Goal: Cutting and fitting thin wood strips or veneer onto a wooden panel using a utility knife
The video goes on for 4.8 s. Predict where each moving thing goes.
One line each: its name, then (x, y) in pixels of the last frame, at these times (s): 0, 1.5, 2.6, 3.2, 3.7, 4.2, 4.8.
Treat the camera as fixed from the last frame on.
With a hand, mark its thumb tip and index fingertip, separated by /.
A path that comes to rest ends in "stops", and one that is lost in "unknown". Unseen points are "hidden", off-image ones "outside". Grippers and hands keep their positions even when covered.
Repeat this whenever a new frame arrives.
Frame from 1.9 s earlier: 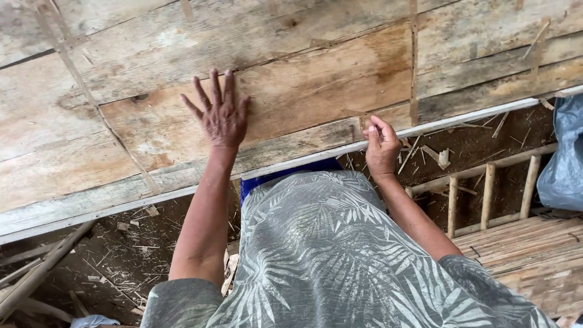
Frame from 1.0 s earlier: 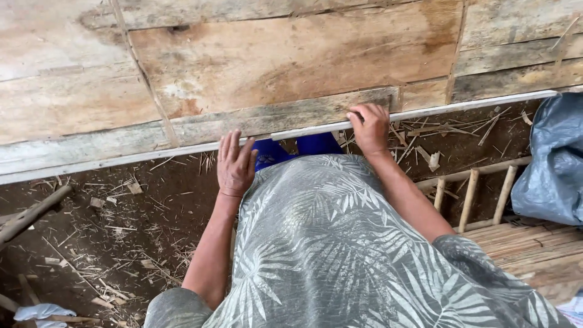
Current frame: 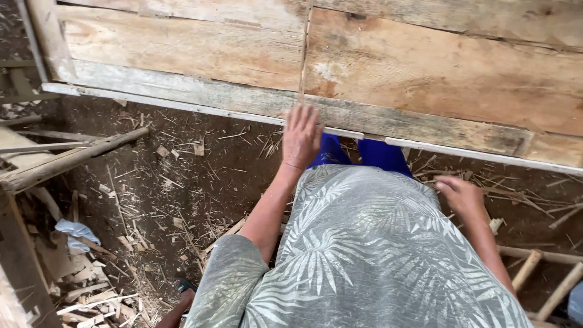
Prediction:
left hand: (324, 125)/(320, 108) (261, 87)/(244, 73) outside outside outside outside outside
right hand: (440, 186)/(438, 180) (450, 105)/(457, 98) outside outside (294, 22)/outside (293, 75)/(317, 51) (290, 130)/(302, 100)

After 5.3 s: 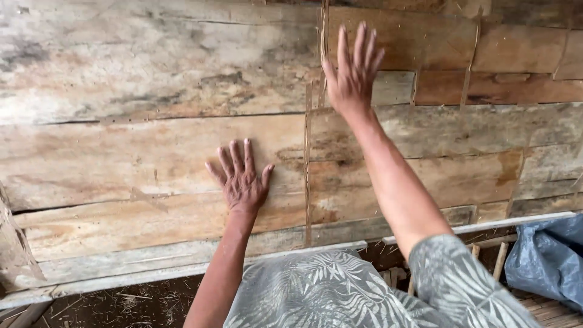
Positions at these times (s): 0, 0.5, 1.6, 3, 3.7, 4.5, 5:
left hand: (272, 166)/(247, 140) (277, 168)/(250, 144) (269, 163)/(250, 141) outside outside outside outside
right hand: (325, 62)/(345, 30) (307, 27)/outside (306, 116)/(327, 87) (49, 109)/(52, 73) outside outside outside

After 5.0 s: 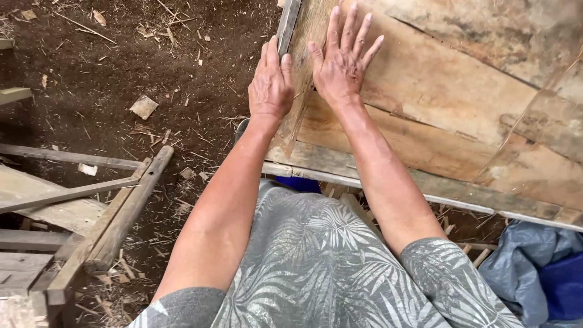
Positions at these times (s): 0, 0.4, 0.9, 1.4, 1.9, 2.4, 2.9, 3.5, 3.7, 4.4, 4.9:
left hand: (286, 56)/(273, 38) (287, 54)/(273, 34) (286, 52)/(275, 39) (287, 51)/(278, 39) (300, 56)/(278, 32) (279, 52)/(258, 26) (324, 69)/(300, 33) (404, 140)/(405, 116) (404, 141)/(396, 117) (404, 142)/(394, 115) (441, 155)/(444, 131)
right hand: (309, 42)/(337, 10) (293, 89)/(321, 58) (278, 142)/(301, 116) (270, 168)/(285, 138) (310, 126)/(325, 97) (376, 133)/(398, 111) (450, 145)/(458, 119) (467, 157)/(475, 131) (454, 173)/(461, 148) (420, 189)/(428, 165) (468, 183)/(483, 163)

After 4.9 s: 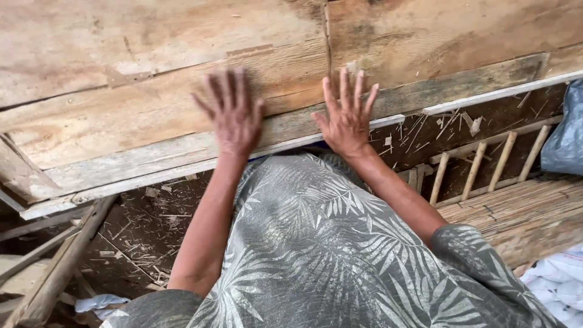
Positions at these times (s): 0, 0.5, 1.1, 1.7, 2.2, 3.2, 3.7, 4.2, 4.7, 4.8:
left hand: (262, 96)/(240, 66) (340, 94)/(331, 63) (339, 98)/(327, 68) (351, 92)/(322, 65) (457, 68)/(419, 38) (546, 69)/(549, 41) (539, 73)/(547, 44) stops
right hand: (313, 114)/(324, 77) (334, 145)/(337, 115) (356, 99)/(410, 52) (424, 82)/(495, 30) (465, 65)/(536, 15) (533, 57)/outside (544, 69)/outside outside outside outside

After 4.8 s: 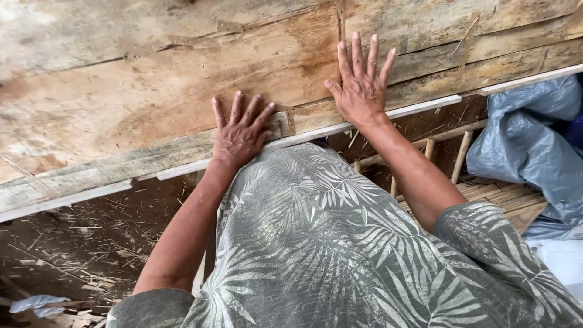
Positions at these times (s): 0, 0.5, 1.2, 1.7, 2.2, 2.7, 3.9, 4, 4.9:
left hand: (273, 134)/(274, 104) (275, 133)/(275, 104) (244, 81)/(213, 50) (227, 68)/(196, 38) (205, 6)/outside (212, 17)/outside (223, 27)/outside (222, 26)/outside (216, 19)/outside
right hand: (322, 81)/(341, 42) (330, 130)/(343, 99) (262, 77)/(253, 32) (265, 75)/(253, 28) outside outside outside outside outside

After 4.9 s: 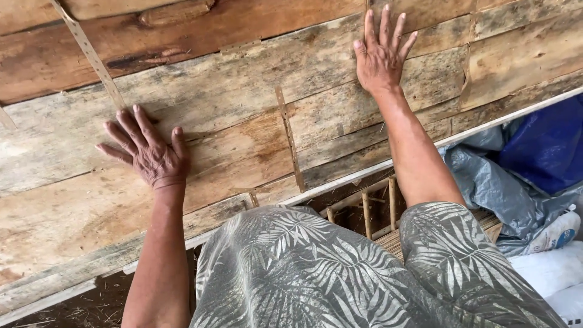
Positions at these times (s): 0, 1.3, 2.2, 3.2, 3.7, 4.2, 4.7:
left hand: (178, 127)/(133, 107) (279, 132)/(248, 119) (277, 131)/(244, 118) (280, 127)/(257, 117) (278, 126)/(244, 113) (372, 126)/(342, 109) (377, 123)/(347, 109)
right hand: (356, 41)/(371, 11) (394, 48)/(402, 22) (385, 100)/(393, 75) (387, 161)/(392, 139) (470, 91)/(485, 71) (469, 39)/(485, 10) (468, 60)/(472, 33)

